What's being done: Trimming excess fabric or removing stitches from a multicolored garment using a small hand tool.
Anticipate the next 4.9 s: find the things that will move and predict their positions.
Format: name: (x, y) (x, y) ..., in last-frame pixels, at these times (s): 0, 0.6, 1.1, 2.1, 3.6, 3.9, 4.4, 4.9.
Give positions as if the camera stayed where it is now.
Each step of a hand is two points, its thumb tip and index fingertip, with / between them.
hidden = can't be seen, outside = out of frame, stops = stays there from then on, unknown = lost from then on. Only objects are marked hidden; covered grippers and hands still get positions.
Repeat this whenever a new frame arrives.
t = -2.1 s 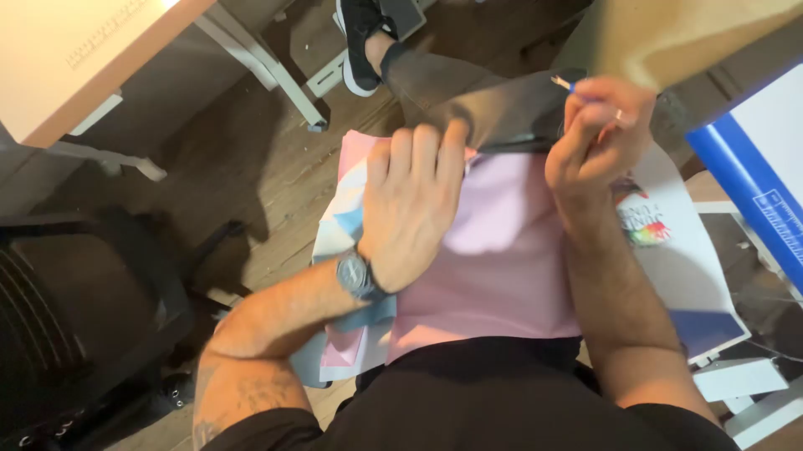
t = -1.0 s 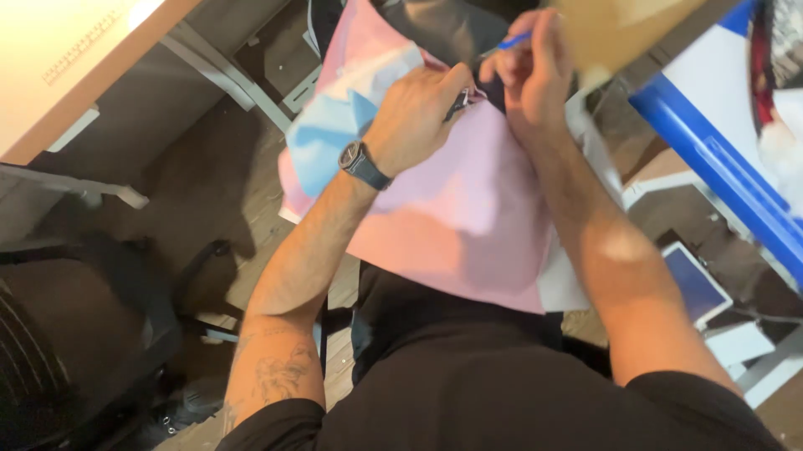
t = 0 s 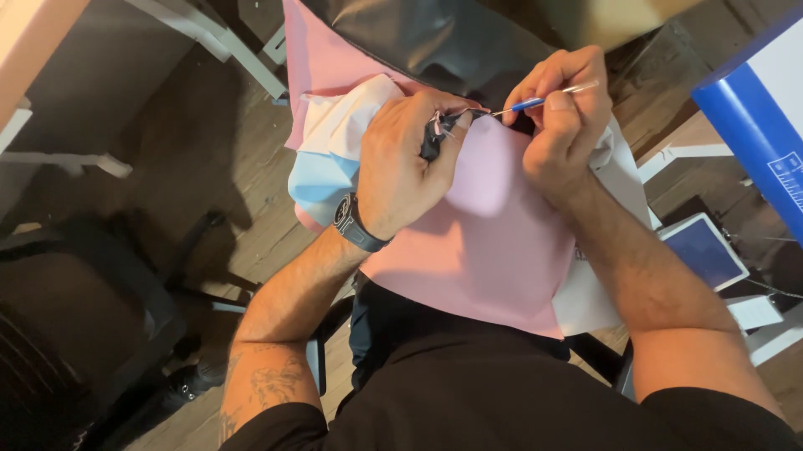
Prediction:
pink, black, blue and white garment: (477, 175) (478, 178) (493, 169) (480, 170) (473, 166) stops
blue seam ripper: (534, 103) (538, 105) (571, 58) (537, 62) (511, 81) (520, 82) (520, 71) (532, 64)
left hand: (464, 116)/(461, 110) (464, 111)/(459, 104) (482, 122)/(476, 114) (458, 120)/(454, 108) (442, 114)/(438, 111) (438, 111)/(434, 110) (431, 112)/(425, 105) (440, 128)/(435, 119)
right hand: (555, 92)/(548, 90) (560, 94)/(555, 82) (607, 33)/(587, 33) (555, 28)/outside (514, 66)/(531, 67) (506, 75)/(522, 76) (538, 48)/(528, 51) (552, 29)/(535, 39)

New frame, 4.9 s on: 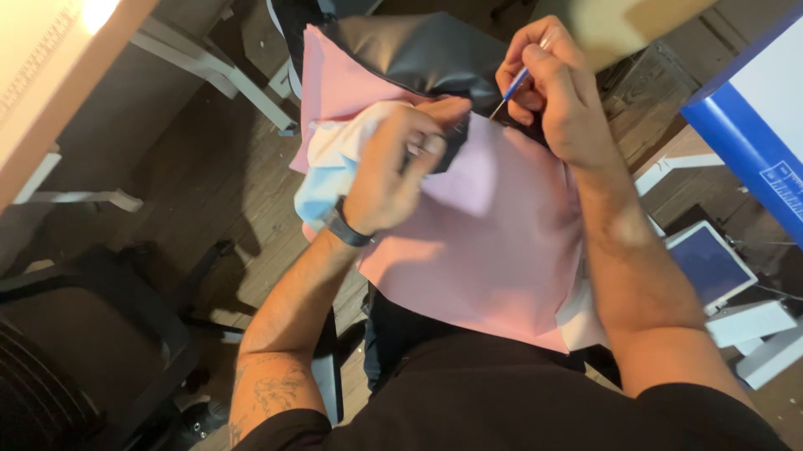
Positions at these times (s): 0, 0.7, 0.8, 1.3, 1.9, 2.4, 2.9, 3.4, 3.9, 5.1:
pink, black, blue and white garment: (467, 175) (471, 180) (470, 180) (466, 183) (462, 181) (459, 179) (454, 174) (450, 174) (448, 171) (461, 172)
blue seam ripper: (518, 81) (483, 65) (487, 69) (485, 86) (483, 89) (491, 84) (475, 96) (482, 84) (476, 88) (505, 19)
left hand: (435, 142)/(430, 134) (439, 146)/(432, 139) (433, 140)/(425, 133) (415, 147)/(412, 140) (407, 126)/(398, 129) (385, 121)/(380, 128) (362, 113)/(357, 121) (364, 116)/(357, 127) (348, 113)/(335, 125) (442, 120)/(423, 123)
right hand: (534, 50)/(520, 59) (500, 25)/(496, 31) (496, 35)/(506, 32) (486, 60)/(508, 47) (485, 64)/(502, 48) (507, 52)/(529, 38) (488, 69)/(508, 57) (498, 60)/(520, 36) (495, 75)/(520, 51) outside

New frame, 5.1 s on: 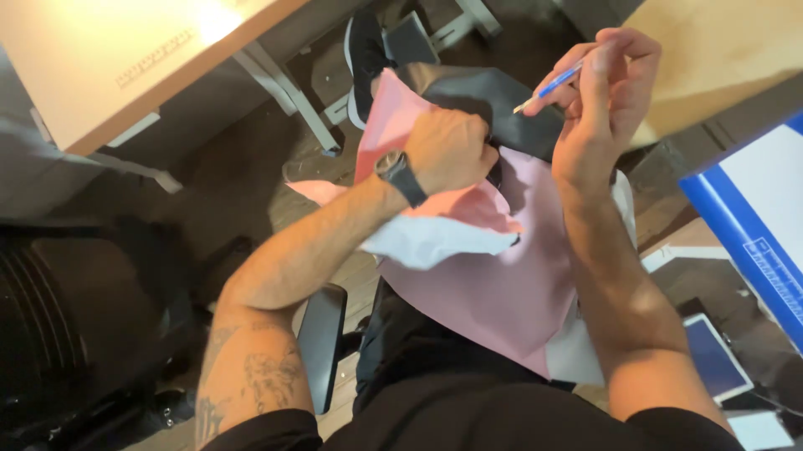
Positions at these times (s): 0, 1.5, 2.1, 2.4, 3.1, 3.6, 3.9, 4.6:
blue seam ripper: (557, 81) (498, 121) (485, 130) (495, 121) (494, 120) (490, 122) (482, 127) (513, 98)
left hand: (481, 157)/(462, 157) (457, 172)/(453, 168) (448, 168)/(437, 164) (444, 168)/(435, 165) (440, 172)/(434, 169) (438, 175)/(434, 173) (439, 189)/(433, 185) (417, 171)/(412, 165)
right hand: (604, 53)/(602, 41) (511, 103)/(524, 96) (495, 118)/(508, 110) (509, 105)/(522, 96) (507, 101)/(518, 93) (506, 104)/(519, 96) (487, 106)/(495, 86) (542, 85)/(548, 82)

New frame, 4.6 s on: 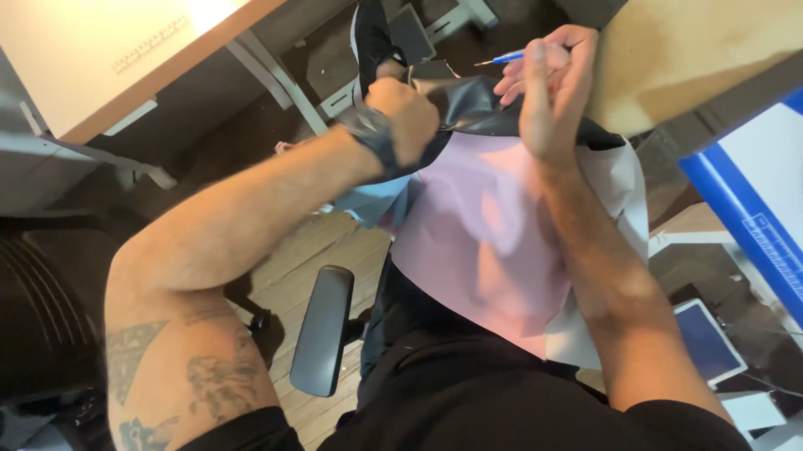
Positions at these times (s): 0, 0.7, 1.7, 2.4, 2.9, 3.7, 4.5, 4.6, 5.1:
pink, black, blue and white garment: (470, 182) (449, 199) (479, 232) stops
blue seam ripper: (509, 58) (541, 109) (527, 127) (506, 127) (504, 131) (510, 128) (498, 138) (500, 140) (506, 131)
left hand: (411, 138)/(405, 132) (444, 132)/(447, 119) (484, 185)/(460, 164) (466, 190)/(463, 171) (463, 186)/(452, 169) (459, 185)/(447, 168) (459, 185)/(455, 172) (458, 188)/(460, 176) (452, 188)/(452, 178)
right hand: (538, 43)/(545, 42) (571, 118)/(575, 107) (562, 85)/(543, 81) (516, 88)/(507, 82) (513, 92)/(508, 84) (522, 92)/(521, 90) (501, 99)/(499, 96) (500, 102)/(498, 98) (514, 96)/(514, 90)

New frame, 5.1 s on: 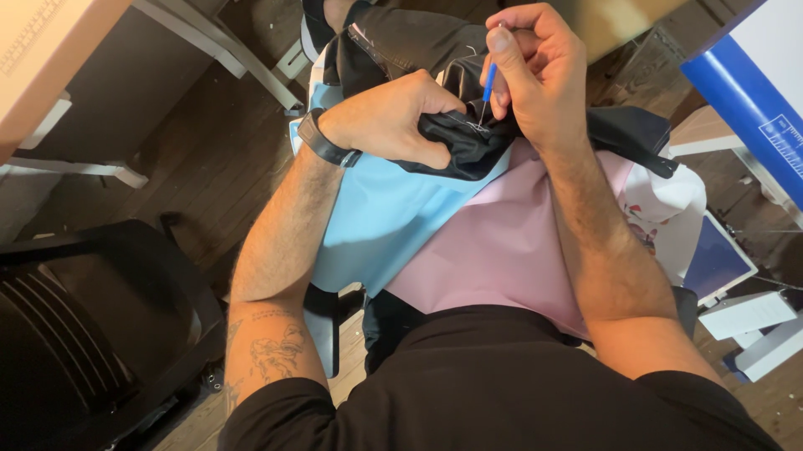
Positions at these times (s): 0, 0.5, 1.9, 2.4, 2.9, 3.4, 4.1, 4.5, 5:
pink, black, blue and white garment: (474, 195) (473, 195) (468, 190) (468, 191) (465, 191) (466, 190) (477, 182) (479, 179) (469, 180)
blue seam ripper: (491, 79) (489, 80) (486, 78) (475, 90) (488, 74) (479, 92) (521, 47) (516, 44) (480, 64)
left hand: (441, 155)/(438, 143) (442, 153)/(440, 141) (446, 160)/(452, 132) (444, 161)/(446, 128) (440, 160)/(449, 120) (435, 160)/(448, 119) (447, 159)/(465, 111) (381, 140)/(396, 129) (423, 121)/(438, 63)
right hand: (492, 36)/(492, 29) (495, 35)/(495, 27) (495, 31)/(498, 29) (477, 48)/(481, 44) (499, 34)/(504, 34) (488, 49)/(495, 51) (566, 5)/(553, 17) outside/(552, 3) (521, 11)/(511, 16)

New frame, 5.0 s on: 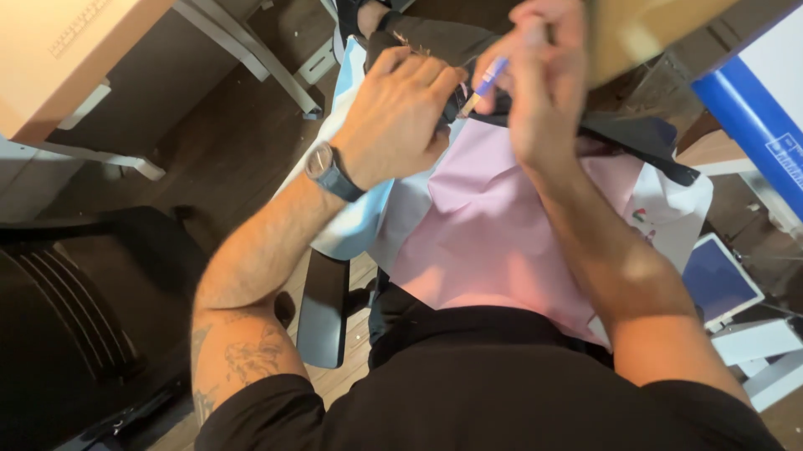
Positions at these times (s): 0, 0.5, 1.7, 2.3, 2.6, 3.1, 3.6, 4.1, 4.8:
pink, black, blue and white garment: (477, 185) (474, 182) (462, 180) stops
blue seam ripper: (493, 74) (478, 65) (476, 68) (473, 69) (472, 72) (463, 88) (467, 79) (472, 78) (464, 85)
left hand: (435, 126)/(452, 71) (426, 139)/(435, 88) (418, 129)/(423, 92) (416, 132)/(422, 93) (415, 132)/(421, 94) (414, 129)/(414, 89) (413, 130)/(410, 89) stops
right hand: (536, 24)/(525, 29) (495, 16)/(494, 22) (486, 23)/(489, 24) (485, 25)/(488, 27) (482, 29)/(488, 28) (471, 46)/(478, 44) (481, 37)/(487, 38) (489, 44)/(496, 45) (477, 52)/(485, 51)

